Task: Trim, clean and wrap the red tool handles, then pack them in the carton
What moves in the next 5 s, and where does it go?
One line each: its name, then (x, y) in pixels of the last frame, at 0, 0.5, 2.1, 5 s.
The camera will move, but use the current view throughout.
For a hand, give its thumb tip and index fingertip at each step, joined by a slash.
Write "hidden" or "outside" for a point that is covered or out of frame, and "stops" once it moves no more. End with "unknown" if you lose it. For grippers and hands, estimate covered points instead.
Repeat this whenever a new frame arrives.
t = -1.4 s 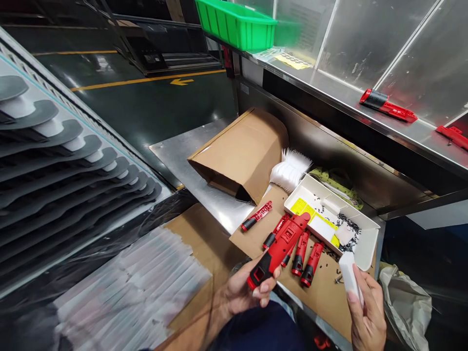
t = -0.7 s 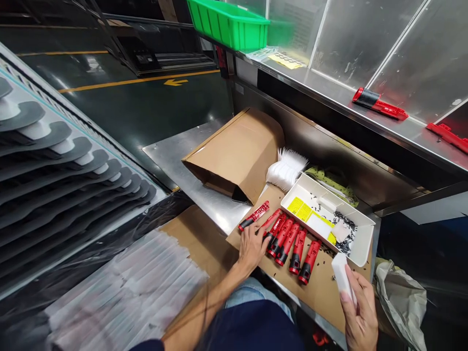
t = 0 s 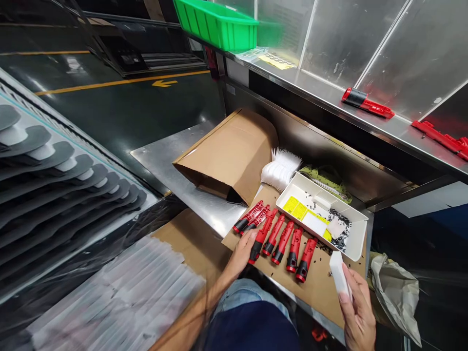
red handle with black grip: (263, 236) (282, 271) (286, 275) hidden
white sponge block: (339, 274) (326, 271) (329, 256) hidden
left hand: (258, 232)/(263, 238) (278, 257)/(284, 263) (282, 266)/(298, 272) unknown
right hand: (339, 292)/(341, 270) (328, 288)/(329, 263) (320, 273)/(325, 250) unknown

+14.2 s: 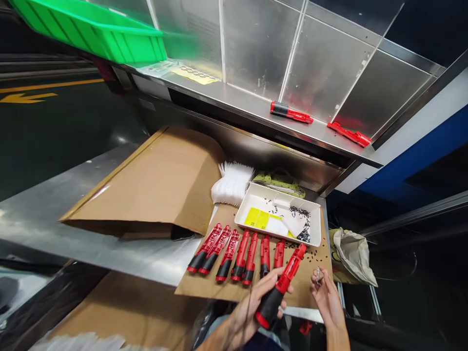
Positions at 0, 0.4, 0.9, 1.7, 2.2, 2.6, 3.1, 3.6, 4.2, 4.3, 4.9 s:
red handle with black grip: (282, 286) (305, 275) (315, 282) (315, 289) (316, 292) (317, 291) (319, 291) (324, 290) stops
metal nail clipper: (317, 277) (329, 298) (350, 329) (329, 338) (328, 340) (330, 341) (334, 343) outside (339, 344) (337, 343) (342, 347)
left hand: (280, 273)/(289, 271) (299, 262)/(313, 270) (312, 273)/(319, 270) (317, 283)/(320, 272) (317, 284)/(322, 271) (320, 283)/(325, 278) (321, 284)/(324, 273) (328, 283)/(331, 278) (328, 284)/(329, 276) (328, 286)/(331, 278) (331, 288)/(331, 278)
right hand: (321, 270)/(319, 266) (329, 297)/(324, 294) (351, 341)/(379, 323) outside/(340, 348) outside/(336, 350) unknown

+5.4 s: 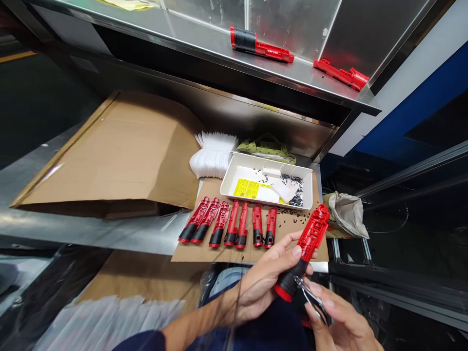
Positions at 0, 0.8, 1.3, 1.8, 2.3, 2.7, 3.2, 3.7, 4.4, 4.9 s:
red handle with black grip: (303, 253) (306, 256) (306, 257) (308, 257) (306, 254) (305, 253) (304, 251) (299, 249) (275, 224) (262, 238)
metal nail clipper: (313, 298) (317, 303) (320, 304) (318, 304) (323, 300) (320, 298) (315, 296) (350, 281) (297, 231) (297, 231)
left hand: (308, 249)/(312, 237) (308, 249)/(315, 241) (310, 250)/(316, 242) (310, 251)/(315, 242) (311, 247)/(316, 240) (307, 245)/(316, 240) (307, 245)/(313, 237) (298, 236)/(309, 239) (266, 215)/(286, 216) (293, 254)/(288, 225)
right hand: (309, 302)/(318, 304) (313, 306)/(324, 308) (319, 313)/(336, 315) (316, 310)/(326, 313) (316, 310)/(334, 310) (320, 308)/(333, 310) (313, 304)/(324, 303) (346, 279)/(359, 267) (304, 237)/(299, 236) (300, 263)/(295, 261)

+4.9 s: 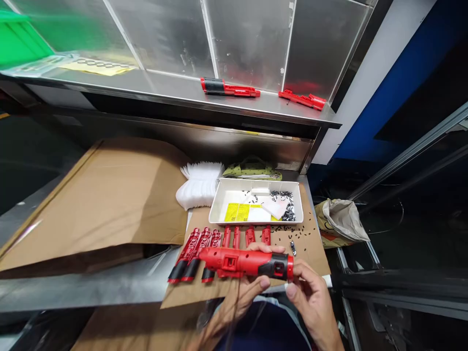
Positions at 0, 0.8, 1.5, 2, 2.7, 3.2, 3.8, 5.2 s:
red handle with black grip: (247, 263) (247, 277) (249, 279) (248, 289) (252, 258) (247, 237) (230, 247) (272, 248)
white sponge block: (274, 208) (274, 208) (274, 208) (274, 208) (274, 208) (274, 208) (268, 208) (270, 237)
left hand: (275, 275)/(273, 245) (283, 285)/(280, 265) (286, 290)/(283, 264) (285, 290)/(285, 269) (268, 273)/(274, 244) (262, 250)/(259, 237) (231, 244)/(242, 248) (259, 232)/(283, 243)
right hand: (288, 283)/(285, 282) (291, 279)/(283, 282) (290, 277)/(296, 286) (293, 274)/(299, 287) (308, 274)/(309, 279) (306, 248)/(304, 247) (267, 206)/(270, 201) (283, 248)/(275, 229)

